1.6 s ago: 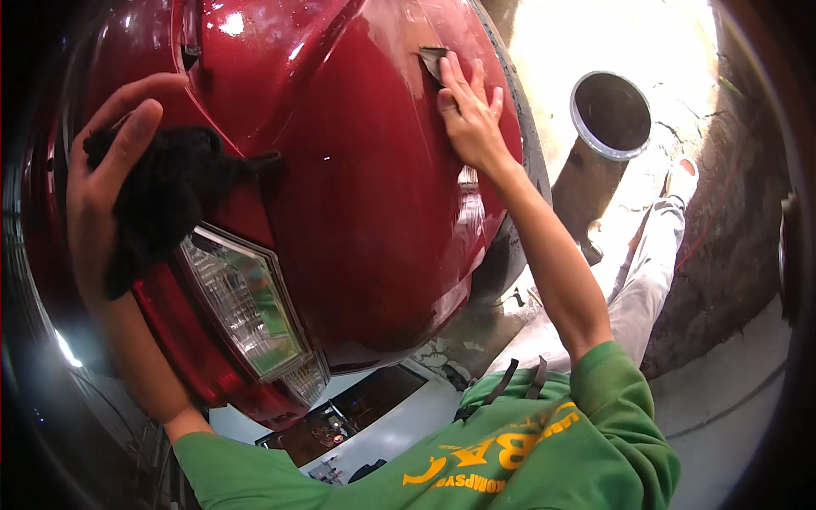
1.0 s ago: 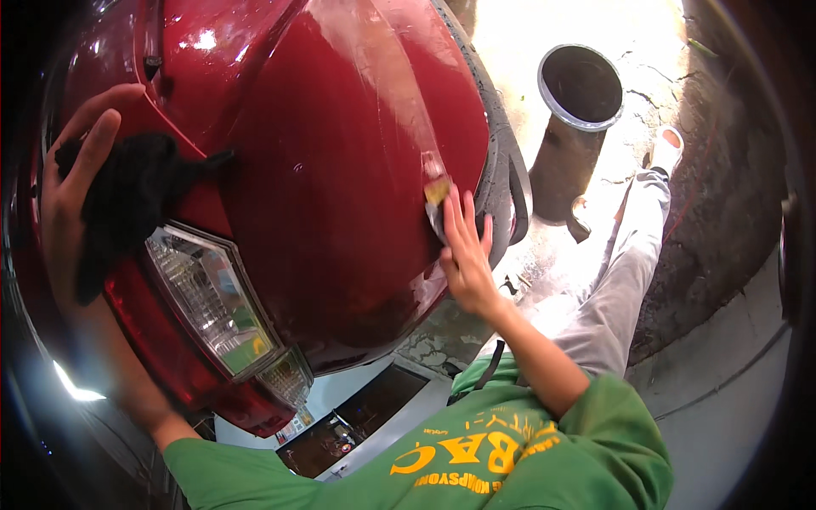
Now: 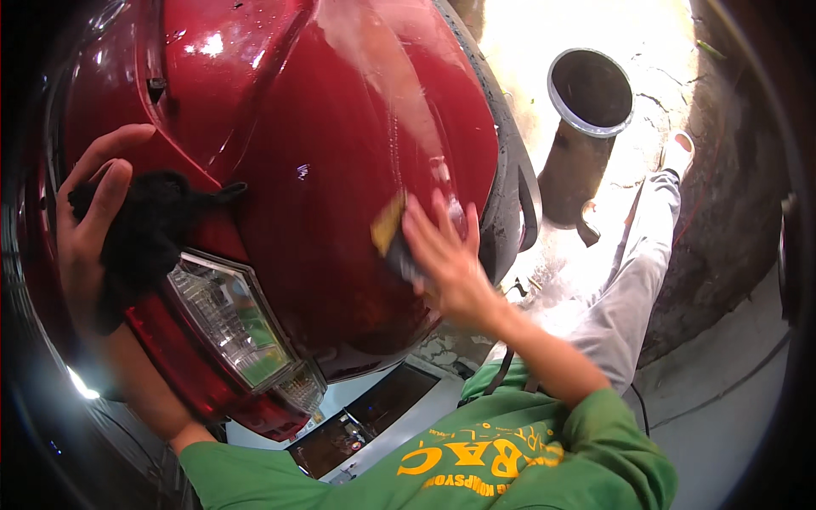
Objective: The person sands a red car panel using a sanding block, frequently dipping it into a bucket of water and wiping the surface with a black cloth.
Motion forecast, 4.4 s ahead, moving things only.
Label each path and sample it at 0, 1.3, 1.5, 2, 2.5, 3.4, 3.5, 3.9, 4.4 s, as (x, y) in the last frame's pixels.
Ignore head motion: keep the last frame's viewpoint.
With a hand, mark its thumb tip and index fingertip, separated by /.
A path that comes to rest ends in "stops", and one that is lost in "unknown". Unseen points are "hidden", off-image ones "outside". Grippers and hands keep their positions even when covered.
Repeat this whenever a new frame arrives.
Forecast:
sanding block wrapped in sandpaper: (396, 240) (353, 310) (381, 44) (379, 81) (313, 190) (290, 133) (355, 15) (396, 31) (379, 5)
black cloth: (144, 233) (153, 226) (154, 212) (161, 225) (158, 236) (164, 237) (163, 226) (166, 216) (162, 211)
left hand: (123, 152)/(144, 128) (154, 128)/(177, 107) (152, 116)/(176, 95) (172, 141)/(191, 112) (178, 171)/(187, 131) (187, 167)/(198, 127) (188, 157)/(200, 116) (190, 182)/(198, 129) (195, 169)/(205, 115)
right hand: (414, 267)/(407, 206) (387, 310)/(353, 265) (409, 149)/(392, 103) (394, 135)/(399, 81) (340, 216)/(326, 150) (337, 178)/(311, 114) (363, 87)/(360, 35) (406, 87)/(407, 43) (395, 58)/(397, 18)

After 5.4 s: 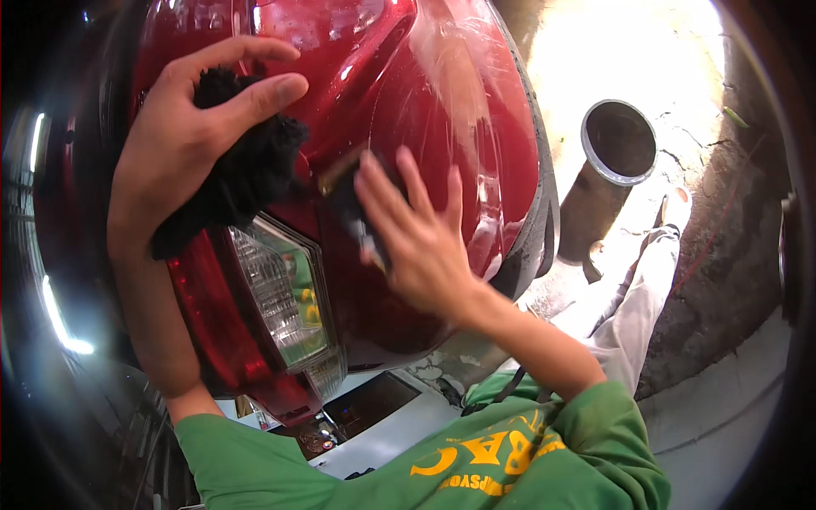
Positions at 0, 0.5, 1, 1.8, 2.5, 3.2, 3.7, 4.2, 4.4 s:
sanding block wrapped in sandpaper: (349, 208) (407, 256) (470, 173) (424, 238) (440, 282) (469, 272) (441, 172) (377, 87) (374, 311)
black cloth: (242, 168) (238, 160) (271, 180) (273, 175) (245, 167) (248, 152) (248, 156) (241, 152) (239, 149)
left hand: (295, 86)/(303, 64) (299, 74)/(307, 53) (312, 135)/(322, 90) (323, 118)/(324, 89) (323, 81)/(329, 65) (316, 71)/(322, 55) (368, 88)/(339, 59) (365, 66)/(328, 49) (350, 60)/(316, 43)
right hand: (371, 218)/(370, 155) (418, 269)/(424, 210) (472, 209)/(487, 158) (432, 261)/(437, 199) (443, 310)/(468, 267) (466, 298)/(490, 263) (446, 230)/(454, 175) (394, 170)/(391, 106) (390, 319)/(368, 276)

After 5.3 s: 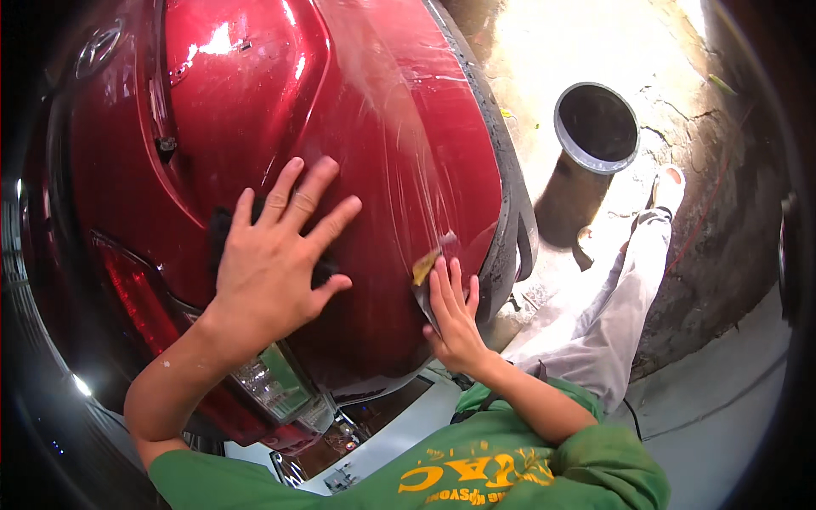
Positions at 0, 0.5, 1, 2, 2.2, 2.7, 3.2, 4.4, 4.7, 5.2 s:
sanding block wrapped in sandpaper: (426, 286) (445, 263) (367, 284) (409, 199) (434, 284) (424, 238) (412, 190) (399, 163) (417, 119) (350, 135)
black cloth: (229, 236) (258, 245) (289, 244) (242, 201) (283, 229) (270, 194) (246, 192) (252, 194) (299, 215) (176, 191)
left hand: (336, 280)/(354, 208) (344, 312)/(378, 250) (290, 263)/(277, 148) (291, 271)/(357, 203) (340, 314)/(388, 254) (324, 241)/(318, 123) (334, 258)/(326, 140) (319, 249)/(346, 162) (304, 240)/(367, 144) (104, 179)/(140, 95)
right hand: (422, 306)/(429, 251) (442, 283)/(449, 229) (382, 308)/(368, 243) (410, 247)/(421, 185) (432, 302)/(440, 244) (422, 268)/(427, 204) (411, 222)/(414, 157) (399, 202)/(412, 148) (424, 170)/(432, 121) (364, 201)/(361, 142)

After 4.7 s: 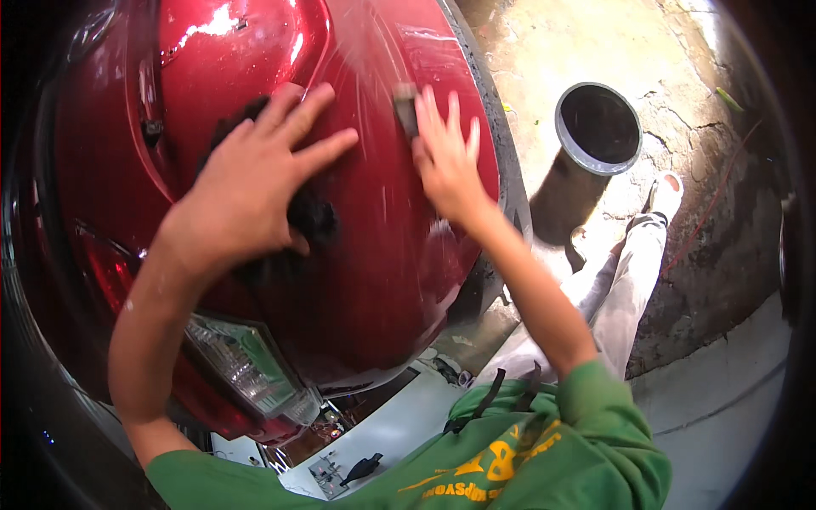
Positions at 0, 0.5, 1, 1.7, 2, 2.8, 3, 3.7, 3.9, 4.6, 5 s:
sanding block wrapped in sandpaper: (405, 112) (334, 129) (268, 186) (344, 329) (526, 148) (654, 154) (701, 163) (651, 121) (635, 143) (653, 126) (665, 113)
black cloth: (281, 210) (156, 188) (85, 240) (95, 207) (95, 218) (411, 224) (423, 111) (568, 136) (586, 131) (626, 121) (652, 116)
black bucket: (598, 129) (598, 129) (598, 129) (598, 129) (598, 129) (598, 129) (598, 129) (598, 129) (598, 129) (628, 125) (629, 98)
left hand: (285, 236)/(351, 138) (85, 179)/(118, 92) (55, 259)/(42, 244) (47, 234)/(36, 211) (55, 235)/(47, 208) (407, 243)/(372, 207) (402, 113)/(410, 94) (570, 131)/(550, 125) (567, 153)/(541, 138) (653, 155)/(643, 155) (637, 119)/(625, 120)
right hand: (411, 164)/(421, 114) (348, 196)/(345, 136) (317, 253)/(284, 204) (382, 345)/(331, 340) (546, 159)/(521, 142) (669, 170)/(650, 159) (712, 173)/(700, 167) (652, 129)/(649, 131) (642, 149)/(644, 143) (648, 158)/(652, 158) (659, 115)/(658, 110)

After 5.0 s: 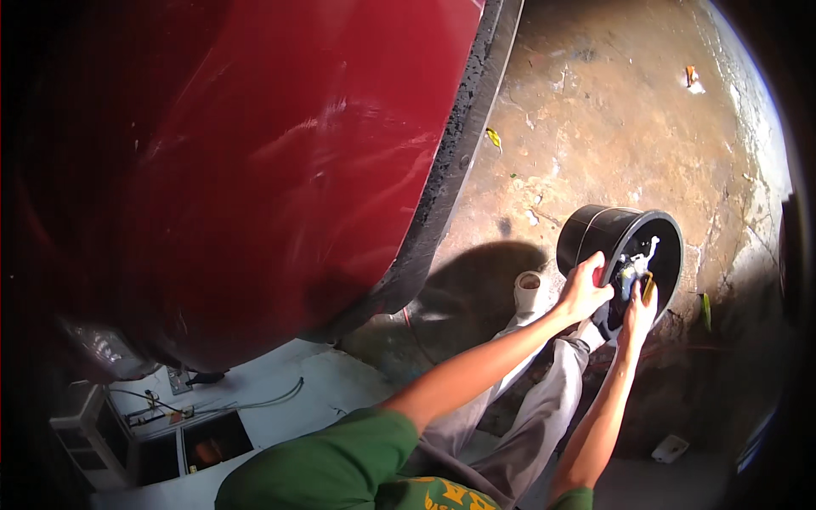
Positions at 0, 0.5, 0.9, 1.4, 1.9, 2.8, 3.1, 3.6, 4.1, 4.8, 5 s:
sanding block wrapped in sandpaper: (641, 286) (662, 301) (664, 267) (639, 238) (632, 375) (605, 335) (580, 320) (560, 303) (533, 282) (575, 302) (577, 337)
black cloth: (627, 275) (636, 287) (609, 253) (179, 297) (178, 309) (358, 248) (441, 324) (482, 311) (233, 259) (345, 205) (330, 269)
black bucket: (618, 261) (635, 234) (620, 255) stops
left hand: (607, 284)/(595, 275) (600, 243)/(590, 227) (575, 197)/(635, 210) (181, 301)/(175, 283) (193, 317)/(164, 295) (374, 276)/(377, 268) (425, 334)/(447, 312) (505, 357)/(494, 325) (225, 264)/(235, 232) (338, 207)/(361, 199) (320, 292)/(337, 293)
right hand: (633, 283)/(637, 276) (663, 299)/(653, 285) (655, 262)/(642, 240) (650, 249)/(645, 224) (642, 379)/(640, 376) (613, 340)/(618, 329) (598, 321)/(599, 313) (517, 247)/(509, 220) (541, 284)/(547, 263) (573, 315)/(591, 297) (574, 346)/(591, 331)

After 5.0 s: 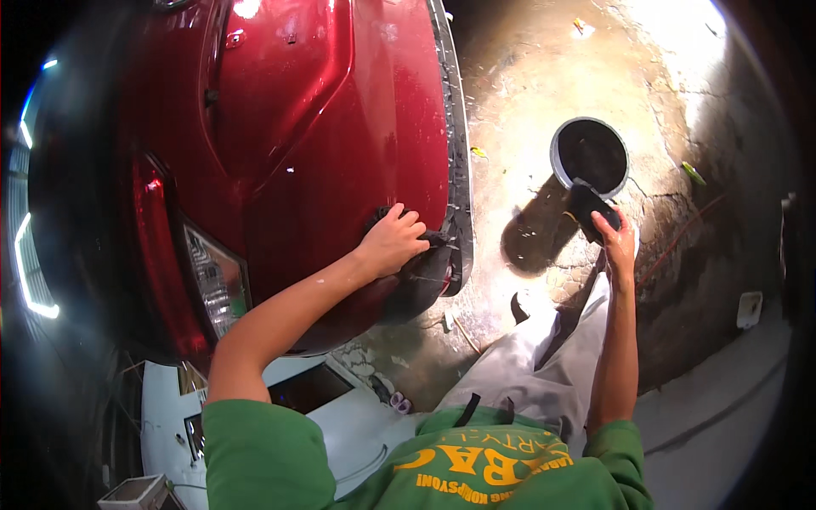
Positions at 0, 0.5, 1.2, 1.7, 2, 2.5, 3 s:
sanding block wrapped in sandpaper: (590, 210) (497, 218) (382, 96) (367, 127) (454, 125) (418, 122) (365, 148)
black cloth: (405, 229) (281, 231) (258, 175) (101, 132) (103, 122) (102, 120) (91, 132)
left hand: (402, 251)/(414, 247) (274, 252)/(287, 218) (246, 187)/(238, 160) (103, 120)/(93, 109) (100, 112)/(92, 100) (101, 108)/(95, 102) (99, 116)/(95, 100)
right hand: (591, 214)/(598, 204) (486, 223)/(496, 223) (356, 129)/(376, 98) (362, 132)/(360, 103) (437, 129)/(446, 106) (379, 141)/(398, 112) (337, 195)/(352, 150)

